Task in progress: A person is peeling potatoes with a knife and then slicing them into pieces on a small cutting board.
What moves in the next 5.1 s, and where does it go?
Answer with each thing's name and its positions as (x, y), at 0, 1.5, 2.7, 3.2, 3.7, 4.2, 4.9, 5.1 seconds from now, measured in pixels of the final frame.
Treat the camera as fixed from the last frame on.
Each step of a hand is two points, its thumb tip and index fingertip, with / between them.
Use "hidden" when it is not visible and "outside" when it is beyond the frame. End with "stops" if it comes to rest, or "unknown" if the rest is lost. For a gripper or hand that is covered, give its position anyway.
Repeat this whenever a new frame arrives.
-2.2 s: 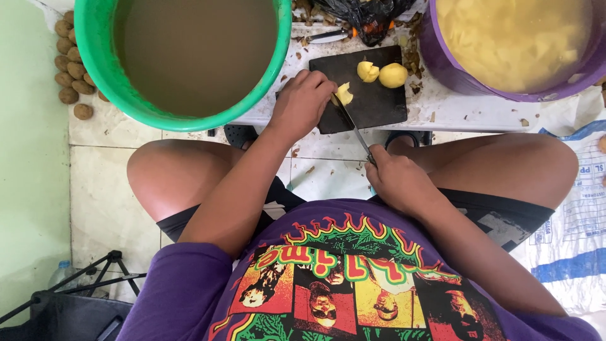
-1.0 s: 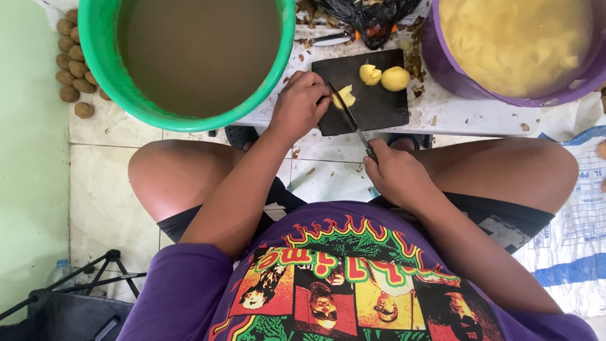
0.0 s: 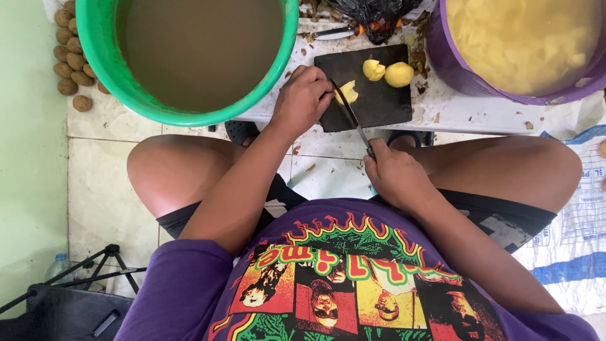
large kitchen knife: (356, 122) (364, 134) (359, 126) (360, 126) (359, 126) (359, 126) (367, 136) (372, 141)
left hand: (330, 94)/(330, 92) (333, 94)/(339, 93) (330, 92)/(328, 92) (331, 93)/(329, 92) (330, 93)/(328, 91) (330, 94)/(328, 87) (335, 92)/(345, 86) (332, 91)/(344, 83)
right hand: (369, 158)/(374, 147) (378, 169)/(381, 162) (374, 164)/(377, 151) (374, 163)/(379, 150) (373, 163)/(376, 154) (371, 162)/(380, 160) (383, 172)/(391, 173) (395, 182)/(403, 183)

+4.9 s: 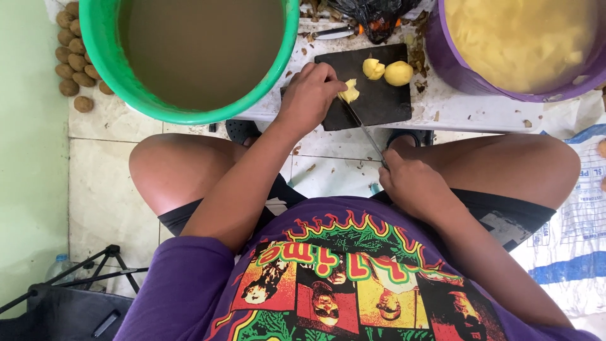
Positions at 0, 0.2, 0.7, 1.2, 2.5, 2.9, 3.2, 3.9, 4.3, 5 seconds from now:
large kitchen knife: (366, 134) (372, 139) (402, 117) (393, 113) (382, 114) (383, 112) (382, 113) (382, 112) (386, 113) (383, 121)
peeled potato piece cut into slices: (347, 91) (347, 91) (348, 91) (346, 92) (347, 91) (348, 91) (349, 93) (339, 65) outside hidden
left hand: (334, 91)/(344, 85) (332, 90)/(343, 82) (333, 92)/(341, 78) (333, 88)/(339, 78) (342, 96)/(348, 83) (343, 100)/(349, 83) (342, 99)/(350, 85) (335, 75)/(341, 63) (452, 21)/outside (370, 74)/(384, 45)
right hand: (383, 169)/(391, 171) (394, 179)/(402, 180) (423, 145)/(423, 144) (422, 130)/(418, 139) (412, 130)/(401, 127) (412, 129)/(401, 128) (412, 131)/(401, 128) (417, 130)/(403, 126) (419, 130)/(412, 137) (418, 138)/(409, 133)

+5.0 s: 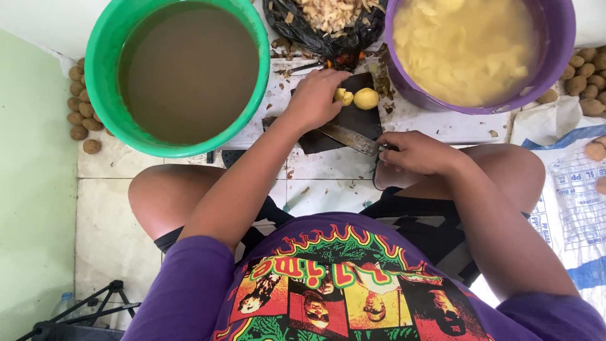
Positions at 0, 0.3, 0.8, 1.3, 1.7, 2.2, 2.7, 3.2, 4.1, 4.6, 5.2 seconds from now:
large kitchen knife: (354, 140) (356, 140) (357, 141) (355, 141) (352, 126) (339, 128) (336, 130) (343, 146) (345, 144) (339, 138) (339, 143)
peeled potato wedge: (340, 95) (342, 94) (337, 91) (321, 104) (318, 115) stops
left hand: (339, 100)/(348, 74) (343, 102)/(349, 88) (345, 96)/(348, 78) (323, 111)/(316, 96) (320, 120)/(320, 109) (316, 120)/(314, 113) stops
right hand: (386, 154)/(380, 150) (387, 154)/(380, 151) (387, 156)/(380, 150) (385, 158)/(379, 150) (365, 165)/(369, 144) (351, 162)/(355, 147) (350, 163)/(353, 147) (355, 177)/(359, 165) (359, 179)/(363, 166) (351, 172)/(355, 158) (352, 179)/(356, 166)

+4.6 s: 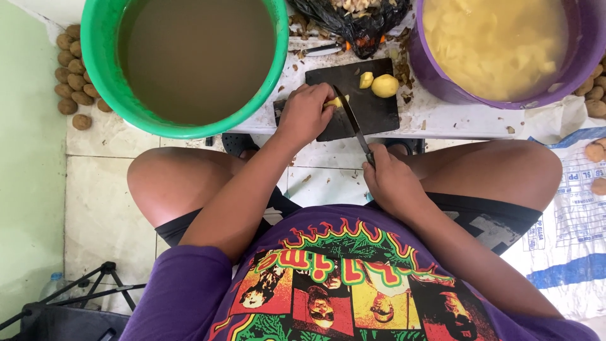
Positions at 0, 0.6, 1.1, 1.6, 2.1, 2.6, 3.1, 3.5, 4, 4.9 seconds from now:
large kitchen knife: (356, 127) (355, 133) (355, 135) (356, 137) (363, 144) (363, 140) (358, 136) stops
right hand: (367, 163)/(371, 149) (367, 171)/(370, 157) (365, 170)/(369, 159) (368, 174)/(372, 161) (376, 182)/(381, 170) (374, 177)/(379, 164) (369, 173)/(373, 158) (362, 170)/(366, 157) (364, 173)/(368, 160) (368, 175)/(372, 160)

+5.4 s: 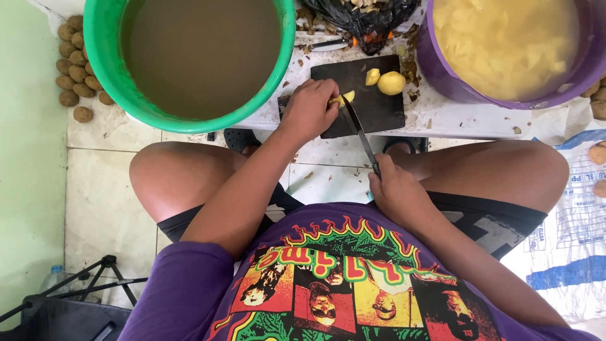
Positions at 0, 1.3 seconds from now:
left hand: (335, 104)/(334, 99) (334, 103)/(344, 89)
right hand: (372, 175)/(376, 160) (382, 182)/(385, 172)

